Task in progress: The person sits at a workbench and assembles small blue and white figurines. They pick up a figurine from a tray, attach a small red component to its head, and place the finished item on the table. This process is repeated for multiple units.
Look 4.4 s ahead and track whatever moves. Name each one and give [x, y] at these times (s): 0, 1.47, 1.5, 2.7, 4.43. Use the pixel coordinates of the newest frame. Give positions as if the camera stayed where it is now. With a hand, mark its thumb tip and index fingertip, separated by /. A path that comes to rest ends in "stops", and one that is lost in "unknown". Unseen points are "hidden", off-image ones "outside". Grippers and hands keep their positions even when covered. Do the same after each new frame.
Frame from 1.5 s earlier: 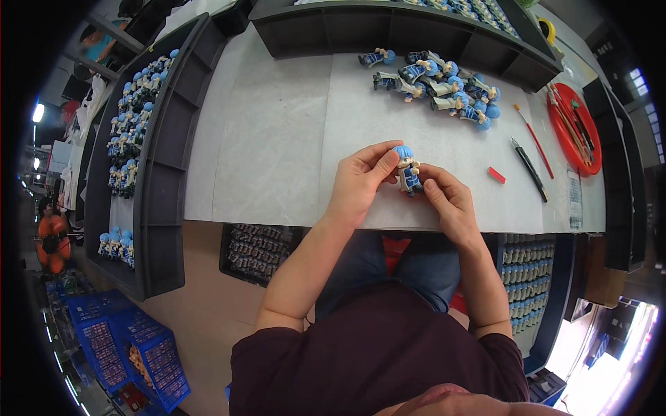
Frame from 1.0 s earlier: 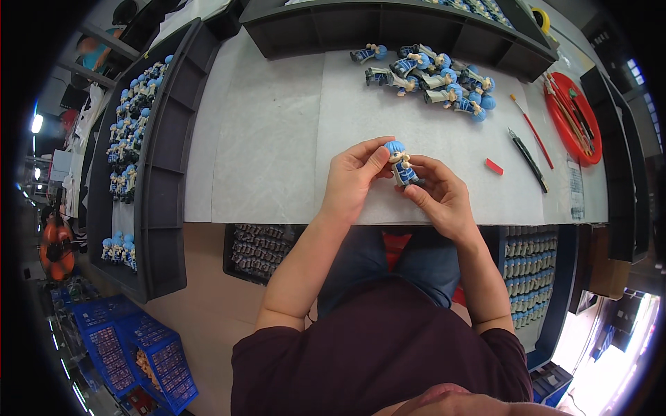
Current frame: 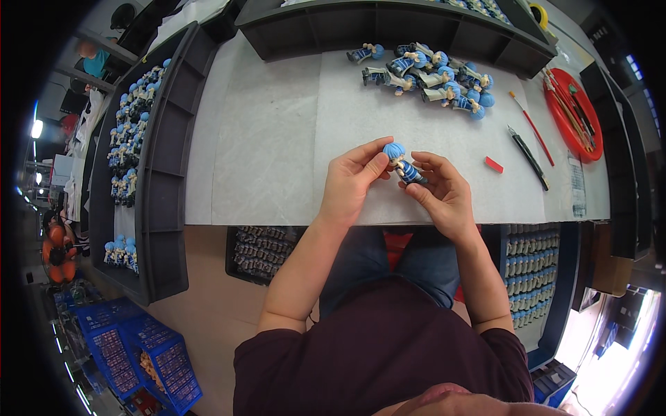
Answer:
blue-haired figurine: [402, 163] [401, 163] [402, 163] [548, 264] hidden
blue-haired figurine: [407, 62] [407, 62] [407, 62] hidden [408, 94]
left hand: [385, 155]/[390, 139] [385, 165]/[386, 136] [384, 166]/[386, 136] [354, 160]/[367, 145] [411, 114]/[403, 79]
right hand: [409, 187]/[412, 154] [409, 186]/[418, 153] [410, 186]/[418, 152] [542, 273]/[553, 268] [434, 196]/[445, 173]

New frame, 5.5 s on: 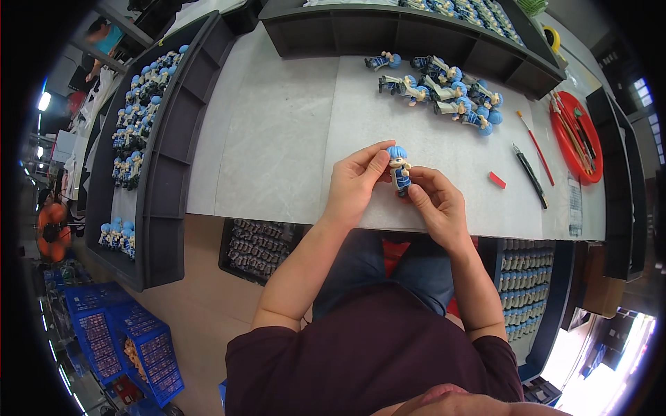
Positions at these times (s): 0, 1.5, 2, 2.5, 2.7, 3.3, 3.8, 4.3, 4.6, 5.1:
blue-haired figurine: [399, 170] [405, 185] [405, 188] [407, 189] [406, 186] [407, 174] [408, 175] [409, 179] [410, 179] [407, 174]
left hand: [385, 153]/[395, 143] [398, 167]/[404, 157] [400, 171]/[407, 160] [401, 173]/[407, 162] [399, 169]/[405, 158] [397, 175]/[403, 149] [399, 181]/[407, 152] [403, 185]/[411, 157] [404, 184]/[412, 157] [397, 168]/[406, 151]
right hand: [411, 187]/[406, 170] [411, 190]/[415, 176] [412, 191]/[416, 183] [412, 191]/[417, 186] [410, 191]/[416, 179] [405, 192]/[416, 172] [401, 193]/[416, 174] [406, 192]/[416, 179] [406, 191]/[416, 178] [399, 191]/[413, 173]

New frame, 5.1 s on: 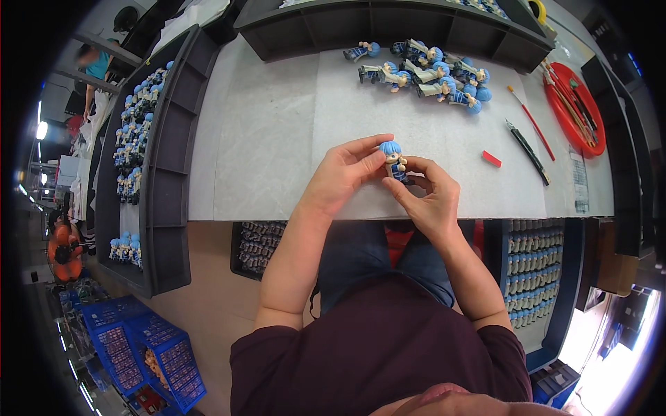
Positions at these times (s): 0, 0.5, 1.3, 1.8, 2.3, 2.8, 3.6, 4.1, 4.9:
blue-haired figurine: [394, 161] [388, 160] [390, 164] [385, 161] [393, 158] [392, 159] [408, 170] stops
small red block: [491, 158] [491, 158] [491, 158] [491, 158] [491, 158] [491, 158] [491, 160] [493, 159] [417, 167]
left hand: [382, 156]/[391, 139] [372, 142]/[386, 135] [372, 145]/[388, 140] [370, 148]/[380, 133] [371, 156]/[383, 132] [374, 155]/[380, 131] [398, 182]/[400, 159] [403, 193]/[400, 170] [412, 195]/[406, 177]
right hand: [388, 180]/[401, 159] [385, 187]/[397, 160] [385, 197]/[405, 157] [390, 185]/[404, 155] [398, 178]/[415, 148] [397, 181]/[413, 147] [493, 164]/[501, 144] [500, 157]/[495, 149] [425, 162]/[426, 158]

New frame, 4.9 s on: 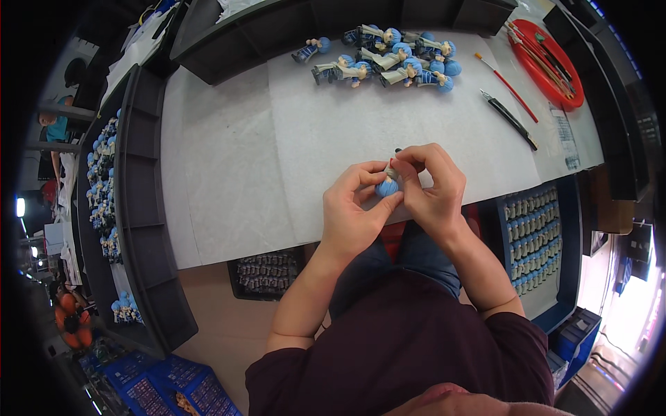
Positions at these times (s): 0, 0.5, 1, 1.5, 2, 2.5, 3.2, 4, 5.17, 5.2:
blue-haired figurine: [390, 175] [392, 173] [392, 173] [395, 171] [392, 173] [388, 179] [534, 301] hidden hidden hidden
blue-haired figurine: [311, 49] [311, 49] [311, 49] [311, 49] [311, 49] [311, 49] [311, 49] [311, 49] [374, 136] [374, 143]
small red block: [398, 164] [402, 156] [407, 153] [428, 144] [447, 136] stops
left hand: [398, 195]/[388, 178] [398, 192]/[388, 179] [398, 192]/[388, 181] [394, 196]/[388, 175] [387, 195]/[375, 159] [380, 199]/[370, 157] [341, 176]/[340, 149] [385, 197]/[387, 179] [362, 142]/[351, 114] [371, 150]/[363, 123]
right hand: [405, 157]/[405, 153] [405, 156]/[416, 141] [409, 150]/[418, 141] [451, 129]/[453, 116] [441, 159]/[438, 145] [415, 187]/[413, 167] [533, 301]/[538, 300] [560, 246]/[567, 239] [384, 174]/[395, 133] [380, 176]/[393, 131]

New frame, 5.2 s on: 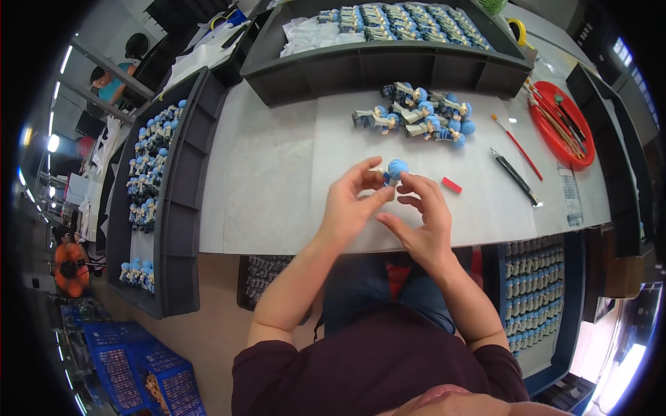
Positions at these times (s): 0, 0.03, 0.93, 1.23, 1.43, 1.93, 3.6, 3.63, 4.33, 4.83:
blue-haired figurine: [392, 177] [391, 182] [390, 192] [390, 192] [390, 191] [391, 192] [399, 198] [401, 201] [407, 205] [405, 197]
left hand: [382, 180]/[379, 156] [388, 187]/[386, 165] [377, 185]/[380, 171] [377, 184]/[380, 170] [376, 182]/[379, 169] [375, 181]/[381, 170] [382, 196]/[389, 175] [375, 195]/[385, 177] [399, 212]/[400, 190] [403, 211]/[398, 190]
right hand: [394, 208]/[409, 176] [392, 209]/[407, 174] [409, 202]/[401, 184] [411, 201]/[402, 183] [410, 199]/[403, 182] [404, 207]/[410, 179] [409, 209]/[417, 188] [407, 211]/[414, 190] [439, 208]/[441, 183] [451, 190]/[448, 181]

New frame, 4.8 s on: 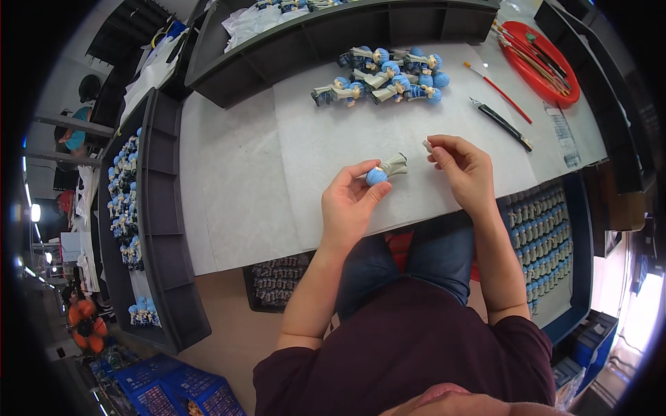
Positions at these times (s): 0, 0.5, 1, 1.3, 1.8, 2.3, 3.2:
blue-haired figurine: [386, 170] [386, 172] [450, 164] [579, 263] [535, 303] hidden hidden
blue-haired figurine: [336, 95] [336, 95] [336, 95] [336, 95] [336, 95] [336, 95] [372, 156]
left hand: [386, 184]/[376, 163] [387, 191]/[378, 164] [363, 183]/[358, 159] [353, 177]/[352, 157] [350, 177]/[350, 157] [363, 156]/[365, 139] [356, 171]/[358, 154]
right hand: [434, 150]/[430, 141] [425, 151]/[425, 137] [465, 178]/[473, 161] [576, 269]/[582, 265] [534, 306]/[540, 304] [580, 248]/[588, 240] [378, 169]/[375, 138]

